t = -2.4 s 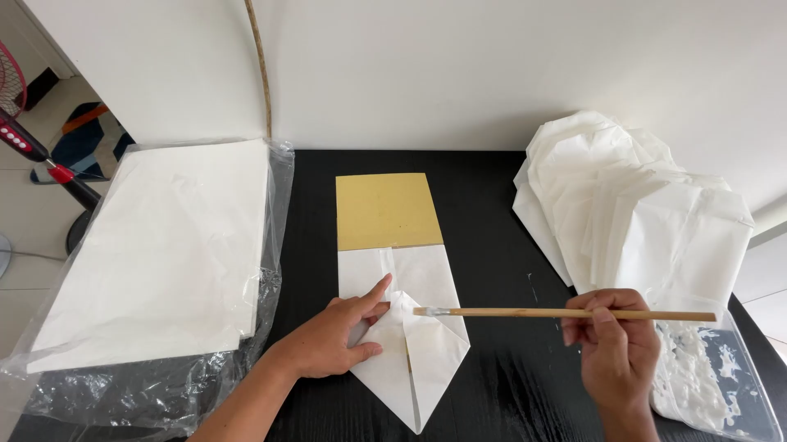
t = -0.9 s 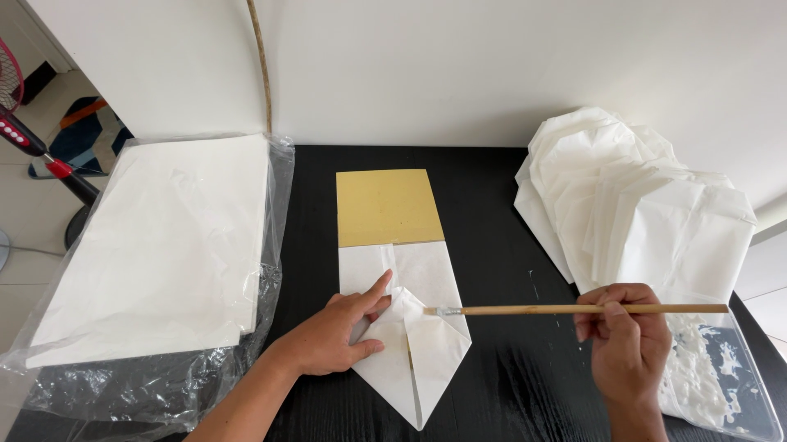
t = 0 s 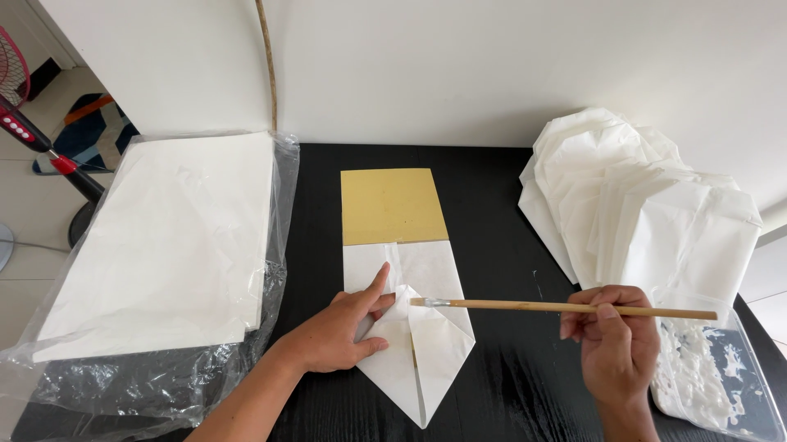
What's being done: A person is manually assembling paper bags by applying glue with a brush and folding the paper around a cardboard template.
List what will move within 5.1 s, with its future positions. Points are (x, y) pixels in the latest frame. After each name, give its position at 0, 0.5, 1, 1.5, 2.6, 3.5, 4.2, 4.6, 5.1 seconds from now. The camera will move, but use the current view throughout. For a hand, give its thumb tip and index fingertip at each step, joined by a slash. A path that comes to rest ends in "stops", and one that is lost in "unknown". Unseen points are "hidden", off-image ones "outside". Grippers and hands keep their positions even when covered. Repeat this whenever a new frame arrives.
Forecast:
wooden glue brush: (563, 308) (555, 308) (554, 308) (557, 309) (539, 306) (471, 336) (486, 343) (452, 353) (476, 360)
right hand: (605, 308)/(597, 306) (594, 307)/(587, 308) (593, 307)/(586, 308) (595, 306)/(588, 308) (577, 303)/(570, 305) (475, 338)/(481, 341) (491, 345)/(495, 347) (449, 352)/(452, 355) (476, 362)/(478, 359)

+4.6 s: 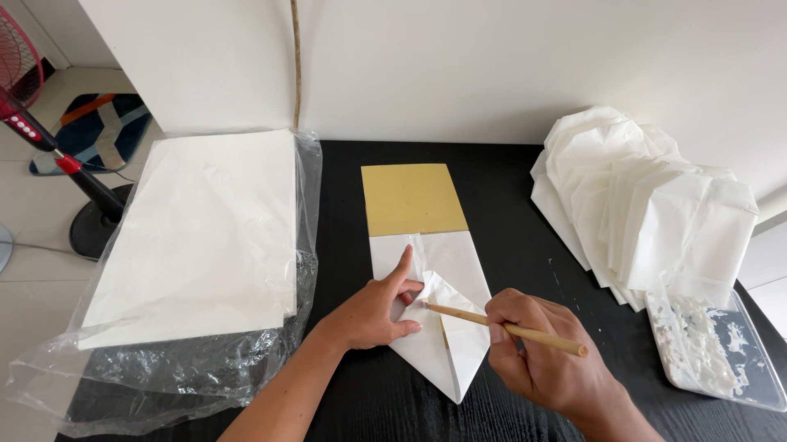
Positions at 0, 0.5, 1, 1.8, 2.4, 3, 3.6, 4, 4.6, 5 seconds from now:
wooden glue brush: (498, 325) (519, 331) (499, 346) (504, 355) (546, 350) (524, 338) outside (750, 410) (728, 369) (728, 369)
left hand: (420, 330)/(407, 246) (419, 331)/(405, 245) (420, 330)/(405, 245) (419, 332)/(406, 246) (419, 333)/(407, 247) (420, 333)/(405, 245) (425, 327)/(408, 250) (429, 327)/(414, 246) (435, 323)/(422, 255) (424, 308)/(407, 245)
right hand: (495, 325)/(498, 327) (520, 333)/(520, 331) (500, 350)/(501, 348) (503, 360)/(504, 355) (548, 356)/(550, 348) (530, 341)/(528, 338) outside (740, 427)/(784, 424) (584, 440)/(583, 420) (447, 309)/(453, 289)

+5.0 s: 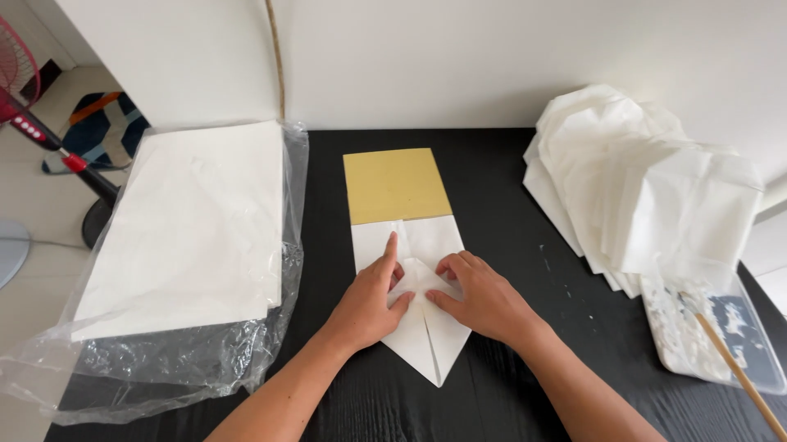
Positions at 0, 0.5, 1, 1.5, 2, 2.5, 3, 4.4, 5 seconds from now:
left hand: (410, 297)/(393, 234) (408, 323)/(417, 248) (424, 334)/(423, 254) (423, 321)/(424, 256) (421, 306)/(427, 295) (424, 323)/(431, 291) (434, 327)/(420, 299) (415, 309)/(425, 296) (416, 321)/(421, 301)
right hand: (434, 298)/(442, 277) (453, 311)/(444, 298) (441, 315)/(432, 299) (440, 310)/(428, 299) (435, 307)/(432, 308) (446, 308)/(430, 303) (439, 307)/(432, 306) (433, 298)/(433, 298) (418, 314)/(433, 296)

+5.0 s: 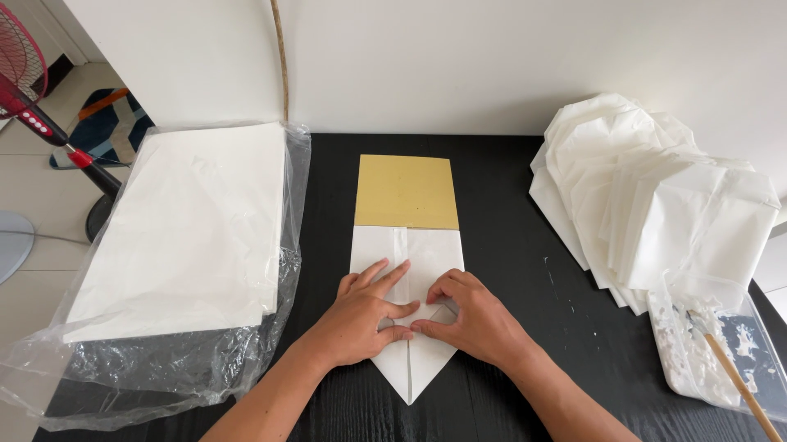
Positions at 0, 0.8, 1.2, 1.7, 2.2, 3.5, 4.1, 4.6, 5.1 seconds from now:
folded white paper bag: (407, 303) (412, 291) (413, 293) (414, 294) (413, 294) (417, 292) (417, 289) (416, 285) (407, 263)
yellow cardboard template: (406, 190) (405, 182) (403, 184) (405, 184) (402, 185) (397, 185) (396, 183) (397, 182) (396, 167)
left hand: (413, 334)/(420, 313) (418, 340)/(422, 301) (438, 364)/(426, 295) (407, 303)/(429, 278) (406, 299)/(414, 263) (374, 284)/(408, 260) (405, 355)/(419, 314) (407, 357)/(417, 333) (401, 345)/(412, 292)
right hand: (416, 327)/(431, 308) (429, 302)/(435, 285) (440, 334)/(424, 293) (435, 335)/(430, 300) (416, 404)/(416, 304) (447, 384)/(449, 383) (445, 373)/(446, 374) (456, 360)/(441, 346) (432, 332)/(426, 284)

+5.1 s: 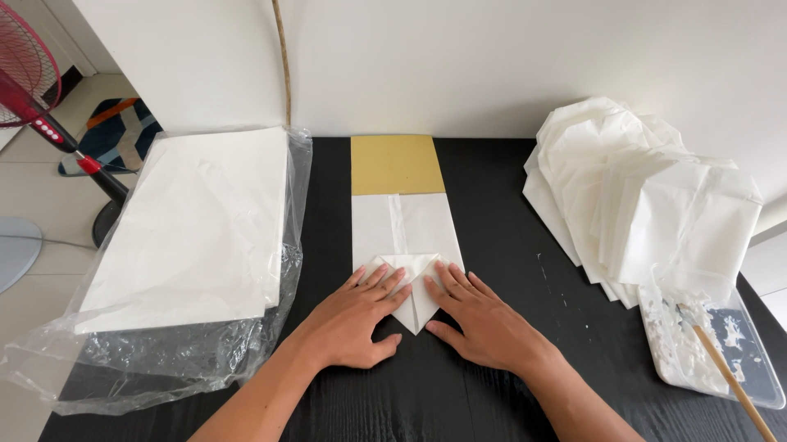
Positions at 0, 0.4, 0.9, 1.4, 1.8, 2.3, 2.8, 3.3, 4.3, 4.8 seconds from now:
left hand: (400, 337)/(411, 286) (396, 320)/(410, 287) (406, 325)/(408, 288) (399, 326)/(408, 272) (377, 302)/(384, 280) (389, 304)/(389, 280) (410, 333)/(397, 279) (401, 319)/(400, 285) (391, 310)/(395, 315) (386, 310)/(386, 314)
right hand: (431, 324)/(424, 278) (405, 366)/(414, 304) (423, 355)/(410, 303) (441, 313)/(439, 268) (461, 299)/(452, 273) (478, 259)/(467, 262) (475, 260)/(464, 262) (477, 259)/(464, 262) (447, 323)/(439, 297) (434, 311)/(427, 294)

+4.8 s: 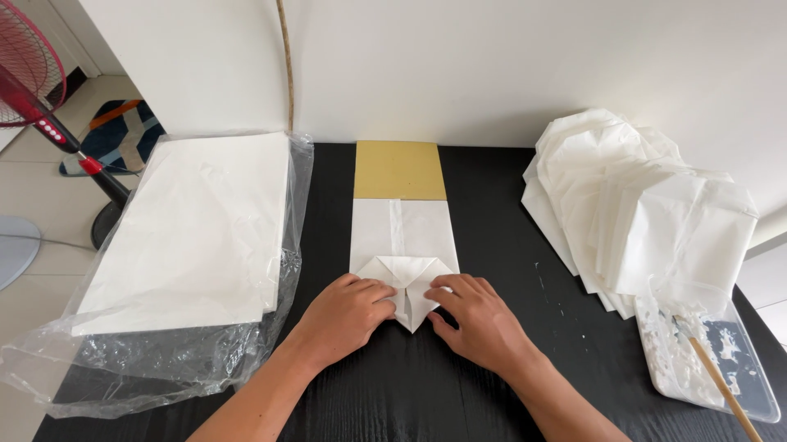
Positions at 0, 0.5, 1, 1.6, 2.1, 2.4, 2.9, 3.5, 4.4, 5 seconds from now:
folded white paper bag: (405, 259) (404, 259) (404, 260) (403, 336) (401, 361) (404, 379) (409, 405) outside (419, 394) (413, 391)
yellow cardboard template: (398, 169) (399, 170) (398, 172) (393, 223) (402, 245) (399, 253) (399, 269) (399, 297) (423, 275) (425, 266)
left hand: (385, 313)/(385, 318) (391, 300)/(388, 282) (389, 301)/(389, 278) (391, 399)/(391, 357) outside outside outside outside outside outside
right hand: (433, 316)/(426, 299) (441, 298)/(438, 276) (456, 292)/(444, 272) (446, 400)/(430, 359) outside/(423, 439) outside outside outside outside outside

